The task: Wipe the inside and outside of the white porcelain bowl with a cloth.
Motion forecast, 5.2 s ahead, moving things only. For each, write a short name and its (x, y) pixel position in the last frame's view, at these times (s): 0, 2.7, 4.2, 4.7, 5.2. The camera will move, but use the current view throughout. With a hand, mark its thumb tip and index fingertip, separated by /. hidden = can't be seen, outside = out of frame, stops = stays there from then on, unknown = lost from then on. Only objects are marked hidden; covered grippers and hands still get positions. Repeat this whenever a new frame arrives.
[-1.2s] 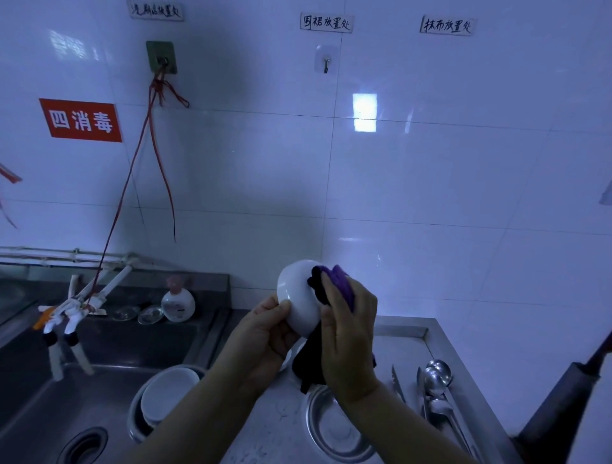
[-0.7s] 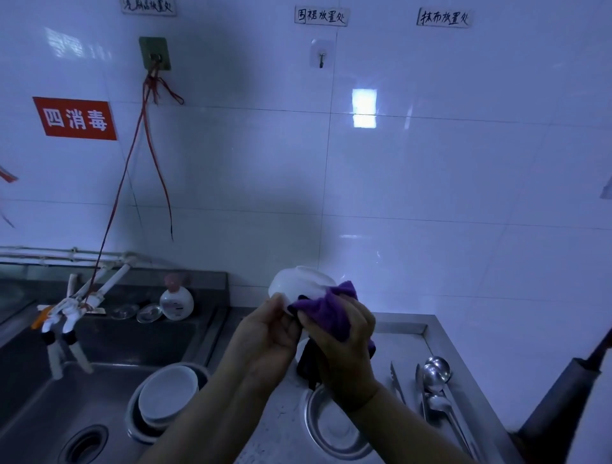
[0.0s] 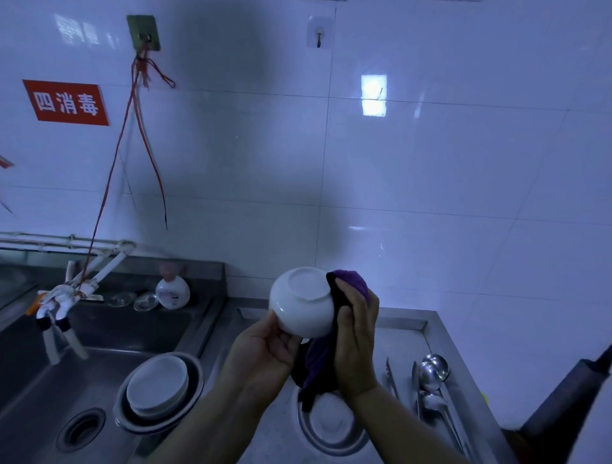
white porcelain bowl: (303, 301) (151, 374) stops
white porcelain bowl: hidden (262, 337) (225, 296) (207, 330) (215, 351)
purple and black cloth: (330, 330) (312, 390) (275, 330) (230, 315) (230, 350)
left hand: (279, 308)/(298, 301) (258, 344)/(253, 354) (201, 296)/(200, 283) (194, 323)/(200, 306) (199, 341)/(215, 317)
right hand: (344, 303)/(335, 281) (321, 361)/(307, 350) (280, 289)/(276, 274) (215, 338)/(218, 301) (211, 352)/(208, 327)

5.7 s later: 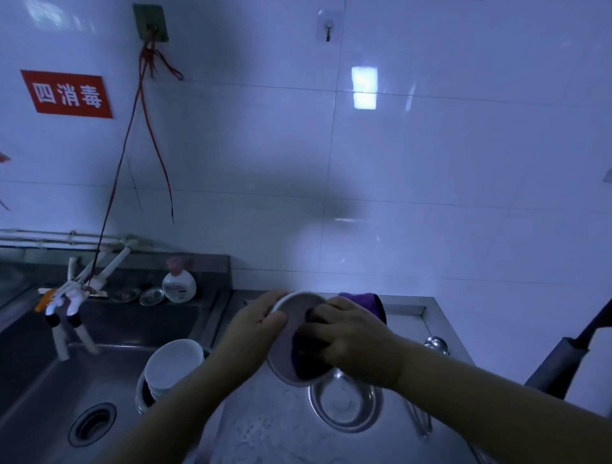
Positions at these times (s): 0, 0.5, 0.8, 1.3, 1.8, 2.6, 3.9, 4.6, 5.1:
white porcelain bowl: (299, 339) (337, 321) (348, 311) (362, 295) (352, 355) (373, 325) (361, 370) (358, 334) (367, 323)
purple and black cloth: (311, 344) (330, 342) (341, 339) (359, 326) (349, 373) (364, 349) (361, 381) (379, 348) (399, 330)
left hand: (284, 317)/(303, 301) (319, 309)/(333, 291) (322, 300)/(332, 279) (352, 309)/(345, 291) (346, 332)/(349, 323) (366, 331)/(352, 284) (354, 347)/(372, 332) (338, 403)/(348, 392) (361, 348)/(369, 334)
right hand: (309, 346)/(307, 354) (338, 369)/(319, 333) (320, 372)/(316, 335) (344, 344)/(339, 317) (352, 380)/(339, 376) (364, 365)/(351, 353) (371, 383)/(355, 387) (383, 368)/(366, 349) (382, 337)/(387, 287)

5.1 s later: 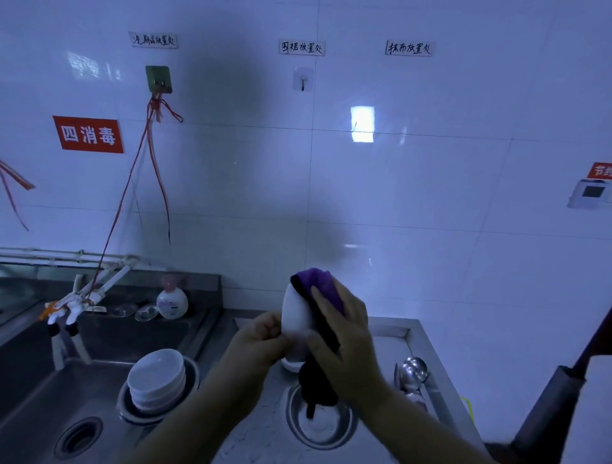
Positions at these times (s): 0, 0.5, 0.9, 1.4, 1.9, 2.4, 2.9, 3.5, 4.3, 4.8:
white porcelain bowl: (300, 318) (321, 328) (300, 337) (305, 303) (300, 304) (292, 307) (286, 284) (300, 297) (308, 335) (323, 331)
purple and black cloth: (320, 320) (342, 359) (306, 299) (340, 330) (335, 300) (307, 284) (299, 317) (326, 301) (330, 362) (351, 384)
left hand: (292, 338)/(302, 327) (309, 337)/(321, 323) (299, 325)/(312, 309) (280, 309)/(295, 299) (275, 303)/(291, 294) (285, 305)/(294, 298) (273, 287)/(283, 283) (280, 306)/(301, 300) (306, 318)/(322, 316) (307, 320)/(322, 319)
right hand: (306, 326)/(313, 285) (341, 284)/(320, 279) (303, 313)/(293, 296) (341, 290)/(344, 269) (330, 302)/(330, 285) (306, 292)/(304, 265) (280, 332)/(280, 300) (329, 298)/(320, 279) (325, 293)/(309, 296) (354, 308)/(341, 309)

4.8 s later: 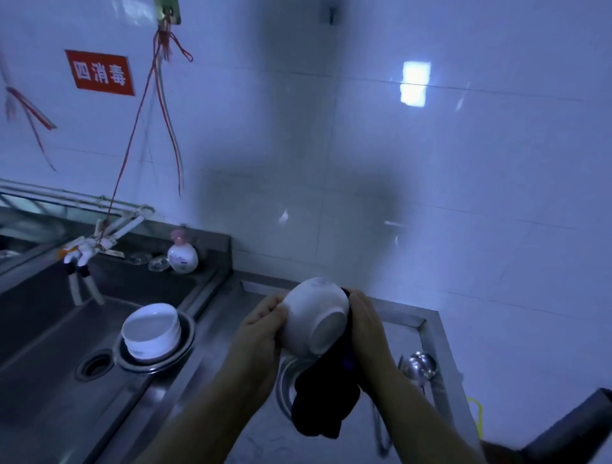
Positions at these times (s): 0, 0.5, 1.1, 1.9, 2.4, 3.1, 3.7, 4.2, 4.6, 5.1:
white porcelain bowl: (314, 317) (190, 314) (148, 306) (149, 317) stops
white porcelain bowl: (296, 329) (296, 329) (296, 329) (296, 329) (296, 329) (297, 325) (311, 322) (235, 322) (195, 339) (215, 337)
purple and black cloth: (327, 387) (270, 386) (230, 369) (223, 367) (273, 381) (354, 375) (339, 361) (251, 301) (174, 349) (216, 348)
left hand: (285, 307)/(302, 308) (170, 310)/(181, 311) (138, 318)/(132, 326) (130, 335)/(139, 332) (232, 335)/(238, 320) (297, 329)/(290, 335) (295, 330)/(293, 316) (228, 314)/(228, 318) (163, 337)/(174, 341) (195, 334)/(206, 301)
right hand: (349, 299)/(332, 298) (270, 326)/(268, 320) (239, 324)/(236, 318) (239, 318)/(237, 312) (289, 335)/(291, 327) (352, 350)/(357, 342) (337, 327)/(342, 315) (238, 303)/(259, 278) (156, 388)/(163, 362) (198, 363)/(203, 326)

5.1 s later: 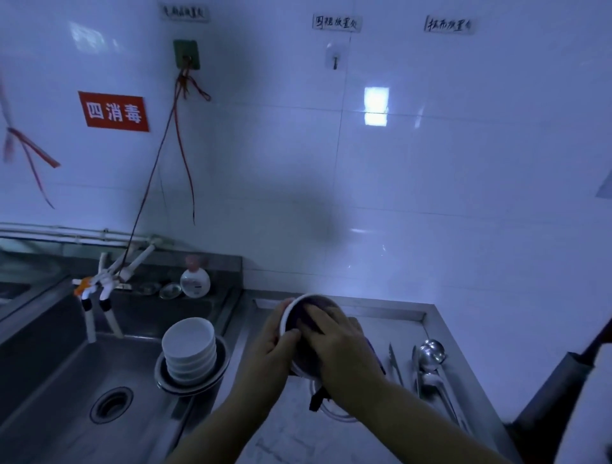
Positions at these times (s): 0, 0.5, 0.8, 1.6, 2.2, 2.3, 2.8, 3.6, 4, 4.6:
white porcelain bowl: (308, 330) (339, 322) (344, 335) (364, 298) (359, 315) (354, 326) (360, 319) (365, 321) (360, 294) (357, 308)
purple and black cloth: (308, 340) (340, 342) (348, 352) (367, 326) (357, 339) (354, 349) (358, 341) (365, 345) (362, 316) (366, 327)
left hand: (296, 328)/(306, 300) (329, 304)/(341, 288) (353, 309)/(366, 300) (367, 303)/(359, 277) (354, 297)/(373, 283) (359, 299)/(375, 290) (358, 294)/(377, 287) (364, 303)/(372, 293) (356, 309)/(352, 281) (358, 295)/(344, 262)
right hand: (296, 354)/(293, 323) (345, 368)/(327, 358) (354, 366)/(338, 352) (357, 345)/(352, 325) (355, 359)/(341, 341) (361, 359)/(344, 348) (346, 364)/(335, 343) (362, 354)/(347, 346) (353, 328)/(350, 309) (367, 335)/(351, 328)

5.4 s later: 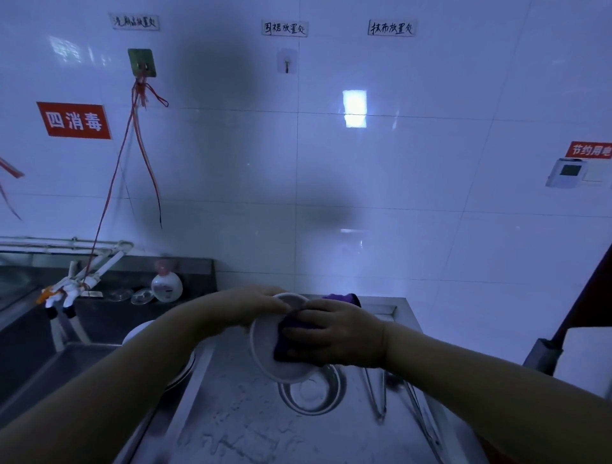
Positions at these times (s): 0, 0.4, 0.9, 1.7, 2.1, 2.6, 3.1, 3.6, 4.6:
white porcelain bowl: (284, 337) (297, 304) (295, 296) (308, 291) (301, 297) (295, 280) (297, 287) (290, 290) (302, 279)
purple and black cloth: (295, 335) (305, 321) (340, 296) (331, 320) (327, 324) (329, 270) (330, 272) (306, 267) (334, 286)
left hand: (294, 312)/(300, 304) (274, 356)/(284, 335) (284, 316)/(292, 310) (298, 311)/(310, 296) (290, 302)/(304, 290) (277, 286)/(293, 272) (275, 285)/(292, 277) (284, 287)/(297, 277) (284, 286)/(303, 280)
right hand: (301, 341)/(285, 346) (309, 335)/(295, 328) (324, 289)/(331, 250) (338, 246)/(319, 252) (325, 255)/(308, 250) (318, 280)/(319, 259) (323, 281)/(320, 264) (301, 276)/(297, 256) (326, 290)/(324, 268)

